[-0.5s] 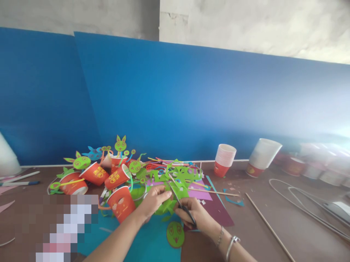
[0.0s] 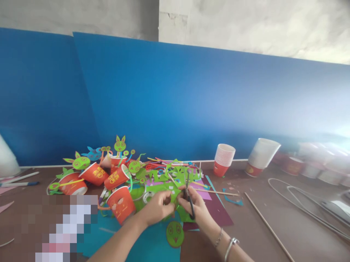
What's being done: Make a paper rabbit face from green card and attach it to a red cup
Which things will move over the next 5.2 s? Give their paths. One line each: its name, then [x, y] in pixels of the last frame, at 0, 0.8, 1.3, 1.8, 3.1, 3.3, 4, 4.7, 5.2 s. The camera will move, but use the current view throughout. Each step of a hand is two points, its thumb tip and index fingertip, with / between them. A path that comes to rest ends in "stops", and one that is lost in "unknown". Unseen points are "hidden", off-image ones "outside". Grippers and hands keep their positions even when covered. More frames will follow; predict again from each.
black-handled scissors: [188, 194] [192, 192] [180, 204] stops
small green card ear piece: [176, 197] [178, 192] [171, 186] [172, 186] [170, 182] [170, 182] [170, 183] [171, 185] [171, 187]
left hand: [177, 207]/[174, 208] [177, 195]/[176, 197] [172, 189]/[170, 191] [172, 189]/[170, 191] [172, 188]/[169, 193] stops
right hand: [177, 200]/[179, 191] [180, 195]/[184, 188] [172, 208]/[172, 206] [172, 207]/[172, 208] [172, 206]/[174, 210] stops

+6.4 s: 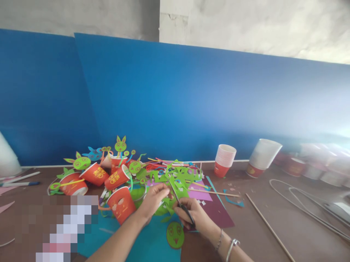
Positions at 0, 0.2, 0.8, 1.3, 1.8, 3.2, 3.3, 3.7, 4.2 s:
black-handled scissors: [180, 204] [179, 203] [179, 204] [179, 204] [179, 204] [190, 193] [190, 193] [186, 198] [185, 198]
small green card ear piece: [171, 191] [172, 192] [170, 192] [173, 191] [172, 191] [163, 187] [164, 190] [165, 198] hidden
left hand: [172, 189]/[171, 197] [173, 191]/[172, 198] [171, 192]/[170, 199] [172, 190]/[170, 194] [172, 190]/[169, 191] [166, 188]/[165, 187] [166, 192]/[168, 190] [164, 202]/[168, 201] [165, 221]/[166, 218]
right hand: [171, 209]/[174, 212] [172, 208]/[173, 210] [171, 209]/[175, 214] [171, 208]/[175, 213] [172, 208]/[175, 212] [182, 193]/[184, 196] [182, 192]/[184, 195] [177, 200]/[179, 197] [177, 200]/[179, 198]

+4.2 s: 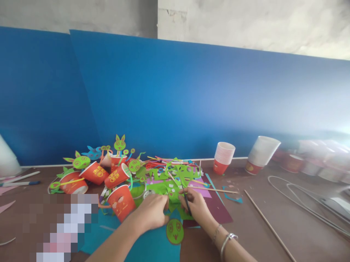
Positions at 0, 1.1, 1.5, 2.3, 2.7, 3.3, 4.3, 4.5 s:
small green card ear piece: hidden [177, 190] [178, 193] [173, 189] [173, 190] [172, 189] [168, 216] [166, 220]
left hand: [165, 218]/[166, 215] [176, 191]/[176, 194] [178, 195]/[173, 199] [173, 188]/[169, 194] [173, 187]/[168, 193] [172, 187]/[168, 192] [169, 219]/[171, 223] [167, 223]/[168, 230]
right hand: [176, 197]/[178, 195] [175, 199]/[178, 191] [177, 197]/[181, 190] [171, 205]/[173, 205] [171, 205]/[174, 207] [171, 203]/[176, 209] [184, 206]/[186, 190] [186, 207]/[184, 193]

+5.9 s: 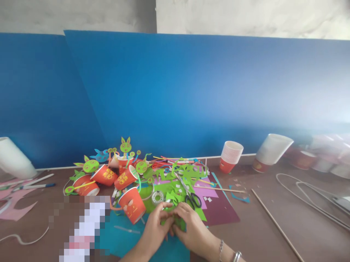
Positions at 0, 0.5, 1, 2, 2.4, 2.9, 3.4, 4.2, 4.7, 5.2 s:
round green card rabbit face: [178, 221] [178, 224] [178, 224] [178, 224] [178, 226] [178, 217] [180, 216] [161, 199] stops
left hand: [177, 218]/[174, 208] [164, 200]/[174, 206] [167, 207]/[170, 201] [179, 235]/[177, 215] [177, 241]/[179, 214] [177, 228]/[172, 203] [173, 210]/[171, 220] [155, 199]/[157, 205] stops
right hand: [178, 227]/[170, 220] [182, 211]/[178, 207] [184, 210]/[176, 207] [184, 204]/[179, 207] [183, 206]/[175, 206] [181, 205]/[182, 213] [181, 203]/[183, 215] [184, 210]/[180, 210] [184, 196]/[180, 195] [184, 184]/[183, 186]

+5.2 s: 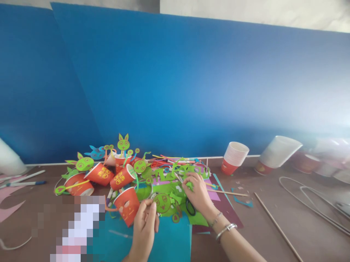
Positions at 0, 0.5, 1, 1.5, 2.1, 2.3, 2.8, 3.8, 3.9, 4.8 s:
round green card rabbit face: [162, 203] [163, 203] [163, 203] [163, 203] [164, 203] [166, 204] [169, 213] [180, 242] stops
small round green cutout: [189, 186] [178, 192] [172, 223] stops
left hand: [156, 203]/[157, 207] [156, 203]/[157, 207] [156, 204]/[157, 208] [157, 203]/[157, 208] [157, 203]/[157, 208] [159, 203]/[159, 211] [165, 207]/[164, 214] [172, 232]/[176, 232] [171, 229]/[175, 227] unknown
right hand: [184, 186]/[184, 188] [177, 195]/[178, 195] [181, 200]/[175, 200] [179, 205]/[175, 204] [182, 198]/[173, 193] [173, 197]/[171, 199] [173, 208]/[175, 207] [206, 185]/[200, 184] [207, 182]/[201, 181] [206, 173]/[203, 173]

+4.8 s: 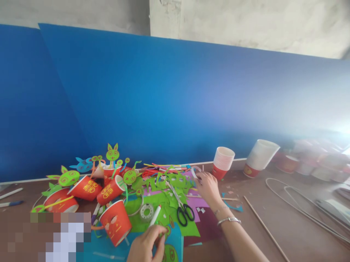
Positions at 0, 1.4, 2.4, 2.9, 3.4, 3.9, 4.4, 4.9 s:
small round green cutout: [162, 237] [162, 237] [162, 237] [162, 237] [162, 237] [162, 237] [162, 237] [162, 229]
thin white tape roll: [197, 173] [175, 185] [169, 195] [169, 206] [193, 182] [194, 186] stops
right hand: [197, 179]/[194, 179] [171, 195]/[169, 203] [172, 202]/[182, 210] [170, 205]/[181, 219] [188, 184]/[186, 189] [166, 193]/[169, 198] [168, 190]/[170, 198] [172, 194]/[175, 199]

